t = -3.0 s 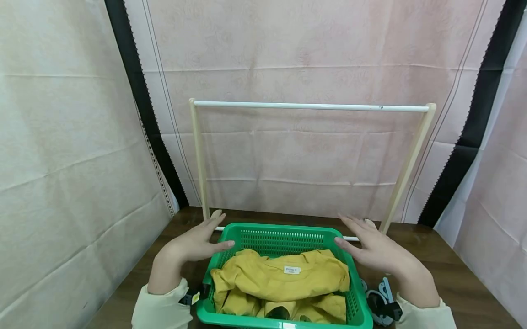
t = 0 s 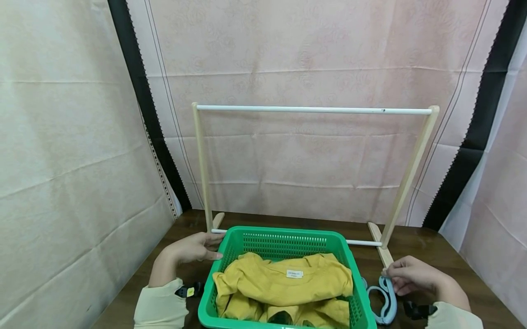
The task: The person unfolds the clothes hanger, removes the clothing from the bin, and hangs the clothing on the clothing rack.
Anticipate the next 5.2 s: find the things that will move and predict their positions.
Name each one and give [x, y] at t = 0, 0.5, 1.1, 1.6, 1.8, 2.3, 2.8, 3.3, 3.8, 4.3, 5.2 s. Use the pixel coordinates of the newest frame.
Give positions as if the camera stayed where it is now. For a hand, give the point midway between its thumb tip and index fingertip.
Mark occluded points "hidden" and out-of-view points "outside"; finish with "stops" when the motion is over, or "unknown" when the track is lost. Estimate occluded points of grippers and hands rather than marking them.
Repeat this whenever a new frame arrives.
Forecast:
blue folding clothes hanger: [385, 311] [377, 287] [373, 267] [360, 249] [347, 241] [326, 243] [322, 244] [320, 245] [306, 252] [298, 261] [295, 266]
left hand: [223, 246] [223, 246] [223, 246] [223, 246] [223, 246] [224, 246] [222, 246] [224, 222] [281, 228] [281, 231] [277, 237]
right hand: [383, 275] [384, 257] [385, 240] [373, 222] [364, 214] [344, 211] [341, 212] [338, 213] [322, 220] [314, 228] [308, 238]

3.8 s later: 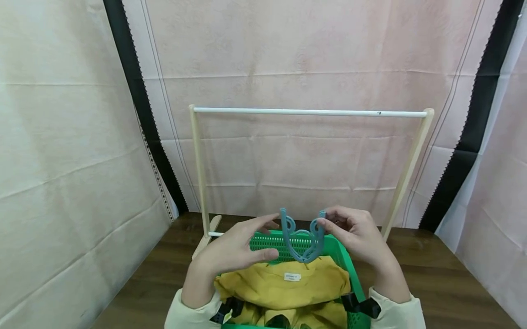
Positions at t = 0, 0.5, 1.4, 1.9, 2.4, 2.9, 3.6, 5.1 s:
blue folding clothes hanger: [304, 255] [296, 264] [292, 269] [291, 270] [292, 272] [292, 270] [289, 265] [289, 264]
left hand: [278, 230] [279, 234] [275, 239] [277, 240] [281, 242] [278, 239] [274, 234] [275, 235]
right hand: [319, 222] [311, 231] [305, 240] [303, 241] [302, 241] [305, 239] [312, 237] [311, 243]

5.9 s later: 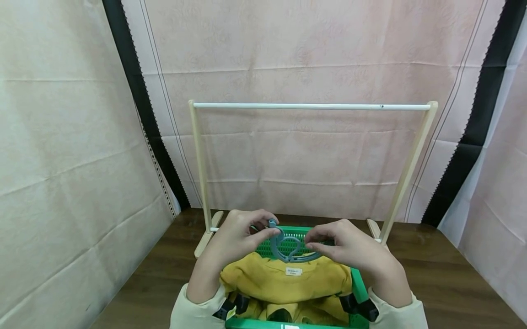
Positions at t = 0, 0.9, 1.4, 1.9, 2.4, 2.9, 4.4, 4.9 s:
blue folding clothes hanger: [291, 259] [291, 249] [291, 248] [293, 246] [297, 242] [299, 239] [306, 227] [309, 222]
left hand: [277, 230] [267, 222] [265, 221] [263, 219] [260, 218] [259, 220] [258, 230] [262, 236]
right hand: [303, 247] [305, 257] [307, 258] [311, 258] [317, 253] [319, 251] [327, 243] [327, 238]

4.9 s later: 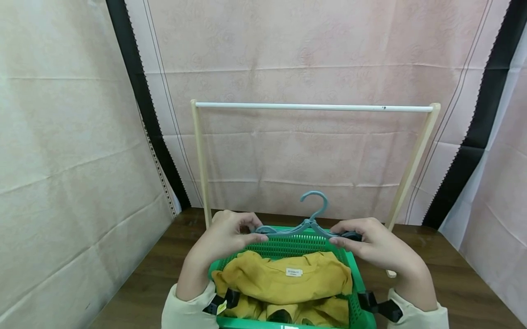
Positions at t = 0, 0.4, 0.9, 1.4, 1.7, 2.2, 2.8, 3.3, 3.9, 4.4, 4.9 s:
blue folding clothes hanger: [310, 223] [308, 226] [306, 231] [306, 231] [310, 233] [310, 235] [313, 234] [315, 233] stops
left hand: [263, 236] [270, 242] [270, 253] [270, 254] [274, 255] [276, 252] [274, 248] [269, 241] [266, 240] [264, 240] [262, 241]
right hand: [328, 239] [321, 244] [319, 246] [319, 246] [316, 245] [313, 245] [316, 244] [317, 244] stops

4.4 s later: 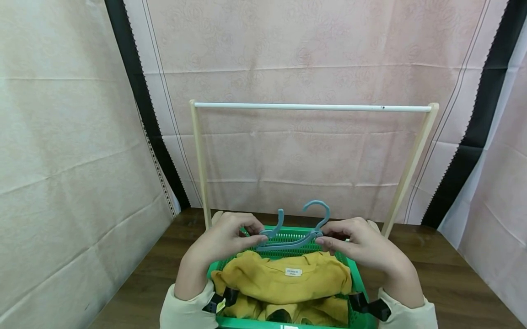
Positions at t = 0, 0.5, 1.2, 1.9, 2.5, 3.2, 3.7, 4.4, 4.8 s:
blue folding clothes hanger: [316, 234] [317, 234] [323, 233] [327, 232] [311, 241] [311, 239] [314, 236] [319, 231] [319, 228]
left hand: [264, 239] [261, 241] [259, 241] [252, 225] [272, 226] [273, 236] stops
right hand: [319, 243] [320, 244] [326, 241] [331, 241] [312, 251] [314, 249] [316, 244] [323, 241] [323, 237]

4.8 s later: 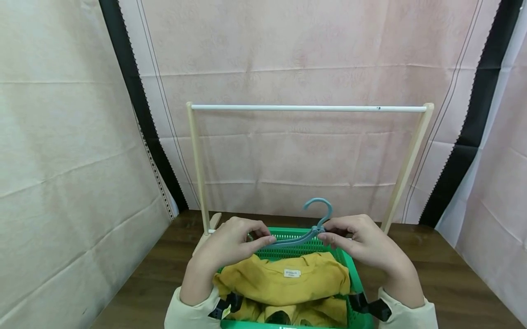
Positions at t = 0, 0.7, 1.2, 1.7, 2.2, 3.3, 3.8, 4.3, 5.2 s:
blue folding clothes hanger: [316, 229] [315, 228] [312, 229] [303, 224] [301, 223] [298, 224] [299, 223] [298, 221] [296, 219]
left hand: [272, 241] [275, 250] [278, 249] [271, 245] [267, 244] [266, 244] [265, 245] stops
right hand: [320, 238] [318, 235] [315, 238] [319, 236] [326, 237] [332, 237] [330, 235] [332, 232] [344, 227]

